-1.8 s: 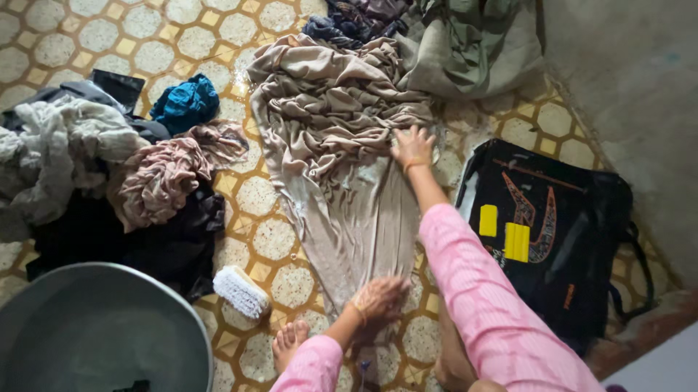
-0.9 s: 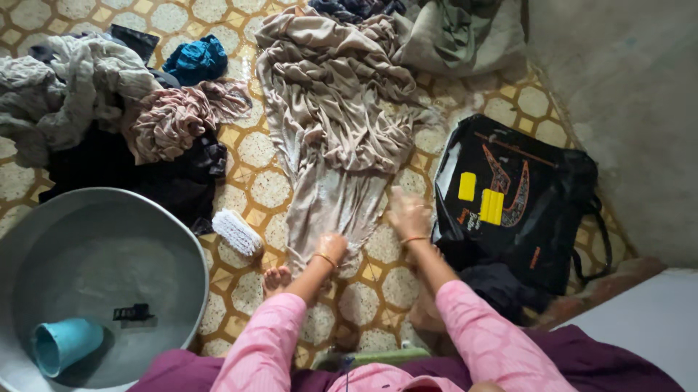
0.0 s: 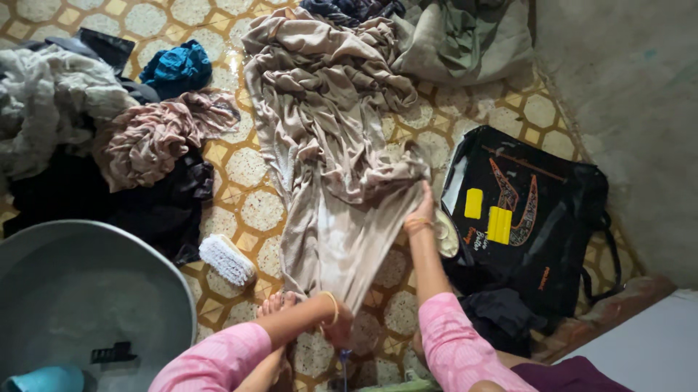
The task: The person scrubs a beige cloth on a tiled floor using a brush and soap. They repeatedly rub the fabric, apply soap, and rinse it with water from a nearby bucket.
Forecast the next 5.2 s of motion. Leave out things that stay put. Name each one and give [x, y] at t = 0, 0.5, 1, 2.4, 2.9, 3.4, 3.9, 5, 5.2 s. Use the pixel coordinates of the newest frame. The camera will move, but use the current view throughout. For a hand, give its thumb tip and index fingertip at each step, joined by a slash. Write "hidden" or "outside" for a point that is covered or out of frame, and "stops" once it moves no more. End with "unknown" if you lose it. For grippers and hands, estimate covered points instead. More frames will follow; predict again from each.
beige cloth: [333, 158] [325, 165] [328, 139] [322, 135] [323, 129] stops
cream scrub brush with blue bristles: [446, 233] [446, 233] hidden [341, 226] [335, 226] [314, 232] [307, 238] [283, 253] [281, 138]
left hand: [334, 347]/[325, 339] [360, 224]/[370, 205] [304, 148]/[281, 136] [353, 300]/[363, 274] [355, 303]/[364, 271] [353, 302]/[363, 274] [352, 300]/[364, 266] stops
right hand: [424, 182]/[415, 181] [390, 202]/[405, 191] [359, 144]/[380, 146] [347, 241]/[335, 225] [341, 219]/[345, 210] [327, 239]/[314, 230] [311, 230]/[309, 221] [290, 244]/[284, 232] [290, 160]/[282, 142]

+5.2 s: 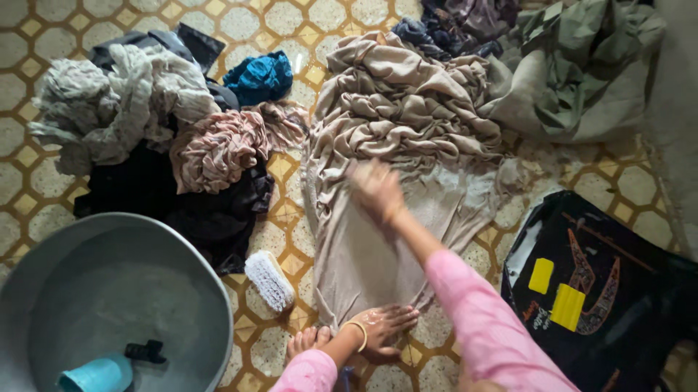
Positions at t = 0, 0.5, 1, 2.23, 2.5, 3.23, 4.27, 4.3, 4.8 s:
beige cloth: [398, 163] [393, 163] [398, 161] [391, 182] [392, 181] [391, 168] [399, 172] [398, 173] [401, 185]
cream scrub brush with blue bristles: [362, 177] [398, 207] [434, 239] [417, 275] [410, 285] [489, 219] [532, 212] [546, 207] [464, 274]
left hand: [397, 354]/[414, 318] [396, 333]/[413, 314] [393, 326]/[410, 312] [390, 288]/[383, 258] [402, 303]/[391, 261] [411, 310]/[393, 259] [416, 305]/[396, 255] [416, 305]/[396, 255] [410, 288]/[418, 267]
right hand: [358, 192]/[355, 172] [398, 211]/[401, 198] [426, 239]/[428, 216] [403, 294]/[415, 262] [400, 305]/[398, 281] [477, 233]/[481, 216] [506, 212]/[519, 202] [517, 206]/[537, 194] [444, 276]/[472, 254]

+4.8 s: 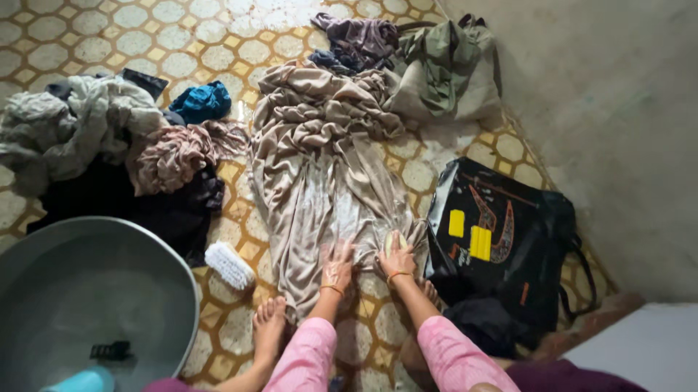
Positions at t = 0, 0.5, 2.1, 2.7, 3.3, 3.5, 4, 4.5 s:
cream scrub brush with blue bristles: [394, 244] [417, 213] [343, 189] [329, 183] [358, 241] [362, 247] [332, 258] [322, 243]
left hand: [352, 266]/[355, 246] [363, 291]/[364, 279] [302, 231]/[291, 211] [302, 232]/[291, 211] [348, 288]/[340, 287] [352, 309]/[337, 306] [356, 311]/[362, 300] [358, 316]/[367, 287]
right hand: [378, 249]/[396, 226] [434, 203]/[414, 203] [337, 198]/[335, 190] [321, 198]/[320, 182] [347, 250]/[343, 230] [351, 253]/[348, 236] [325, 274]/[312, 255] [315, 238]/[310, 230]

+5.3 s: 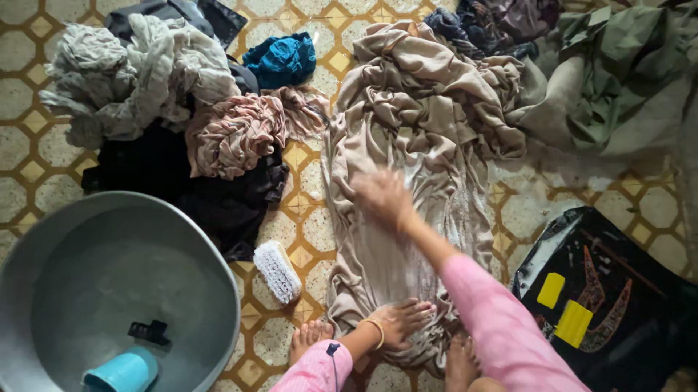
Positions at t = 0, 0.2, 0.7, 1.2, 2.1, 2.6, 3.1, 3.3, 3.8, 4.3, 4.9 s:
beige cloth: [412, 180] [413, 186] [412, 176] [409, 181] [425, 182] [429, 191] [426, 181] [425, 186] [432, 186] stops
cream scrub brush with blue bristles: [373, 189] [370, 181] [369, 128] [458, 212] [455, 210] [504, 226] [438, 230] [399, 275] [400, 241] [389, 210] [395, 252]
left hand: [408, 344]/[429, 316] [410, 347]/[427, 318] [414, 339]/[430, 315] [384, 245]/[371, 216] [422, 256]/[412, 257] [401, 284]/[410, 268] [419, 299]/[438, 272] [420, 340]/[425, 316] [429, 344]/[433, 322] [445, 342]/[452, 305] [449, 349]/[439, 332]
right hand: [363, 194]/[358, 183] [357, 192]/[357, 176] [358, 144]/[360, 123] [441, 207]/[461, 190] [435, 209]/[452, 189] [486, 218]/[510, 201] [424, 247]/[426, 218] [392, 296]/[380, 273] [391, 254]/[384, 234] [374, 231]/[380, 213] [385, 261]/[384, 250]

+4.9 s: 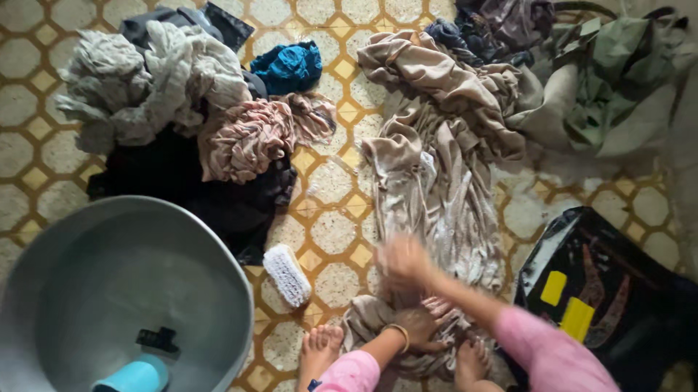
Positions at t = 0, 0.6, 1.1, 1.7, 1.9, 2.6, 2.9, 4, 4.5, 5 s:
cream scrub brush with blue bristles: [396, 255] [417, 286] [416, 257] [411, 188] [456, 214] [451, 258] [452, 259] [449, 234] [428, 248] [418, 274]
left hand: [449, 350]/[439, 333] [436, 348]/[440, 317] [441, 351]/[446, 321] [442, 325]/[442, 290] [437, 295]/[437, 289] [412, 271]/[412, 268] [435, 304]/[430, 300] [436, 344]/[458, 320] [438, 345]/[460, 322] [438, 343]/[452, 324]
right hand: [385, 264]/[385, 252] [409, 274]/[411, 252] [410, 260]/[410, 243] [395, 193]/[403, 172] [440, 214]/[452, 199] [441, 250]/[453, 238] [433, 264]/[442, 240] [433, 237]/[433, 227] [418, 256]/[418, 244] [408, 278]/[403, 262]

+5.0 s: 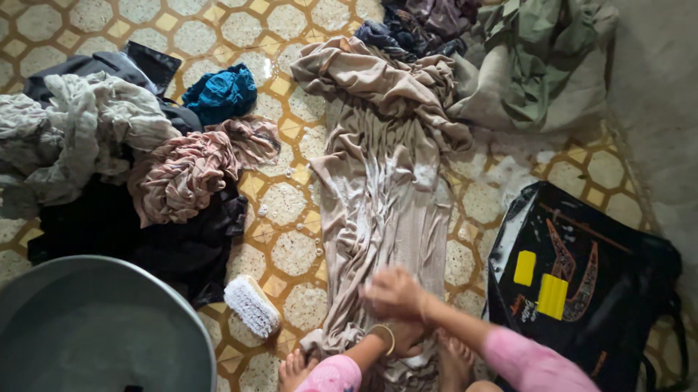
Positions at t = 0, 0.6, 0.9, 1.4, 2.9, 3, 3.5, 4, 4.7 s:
beige cloth: [384, 196] [377, 211] [373, 190] [386, 201] [385, 185] [386, 183] [390, 187] [388, 183] [400, 192]
cream scrub brush with blue bristles: [380, 287] [419, 229] [415, 255] [376, 294] [323, 167] [342, 247] [320, 198] [306, 161] [376, 254]
left hand: [420, 351]/[432, 328] [378, 277]/[379, 259] [376, 292]/[376, 291] [404, 334]/[406, 323] [409, 348]/[424, 309] [409, 349]/[424, 311] [416, 348]/[427, 309] [408, 340]/[417, 309] [419, 336]/[428, 305]
right hand: [371, 294]/[363, 279] [399, 229]/[409, 209] [397, 253]/[408, 233] [367, 308]/[357, 290] [320, 189]/[315, 173] [332, 247]/[321, 235] [311, 211]/[306, 198] [293, 182]/[290, 169] [367, 263]/[357, 249]

